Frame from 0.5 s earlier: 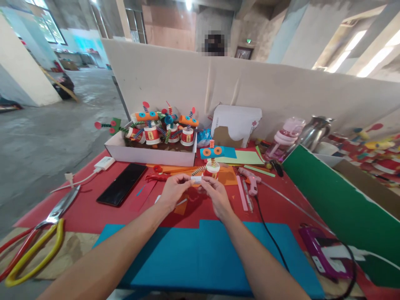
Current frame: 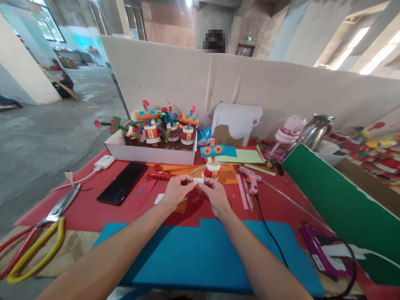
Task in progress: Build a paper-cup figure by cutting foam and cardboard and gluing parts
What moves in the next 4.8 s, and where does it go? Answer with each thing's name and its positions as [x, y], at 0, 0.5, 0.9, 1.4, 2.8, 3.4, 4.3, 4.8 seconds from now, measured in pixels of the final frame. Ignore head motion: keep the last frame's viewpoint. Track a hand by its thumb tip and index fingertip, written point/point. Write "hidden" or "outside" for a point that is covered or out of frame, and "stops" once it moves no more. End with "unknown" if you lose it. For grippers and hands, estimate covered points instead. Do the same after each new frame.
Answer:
small white paper piece: [198, 181] [190, 175] [191, 175] [194, 179] [197, 184] stops
left hand: [198, 183]/[193, 184] [190, 176]/[185, 178] [190, 175]/[185, 177] [193, 179]/[188, 180] [196, 183]/[190, 185] [195, 180]/[188, 183] [197, 184]/[191, 185] [198, 185]/[192, 187]
right hand: [198, 183]/[198, 181] [208, 175]/[206, 173] [206, 177]/[204, 178] [205, 178]/[204, 183] [210, 179]/[214, 176] [216, 172]/[211, 179] [199, 182]/[198, 183] [196, 183]/[200, 186]

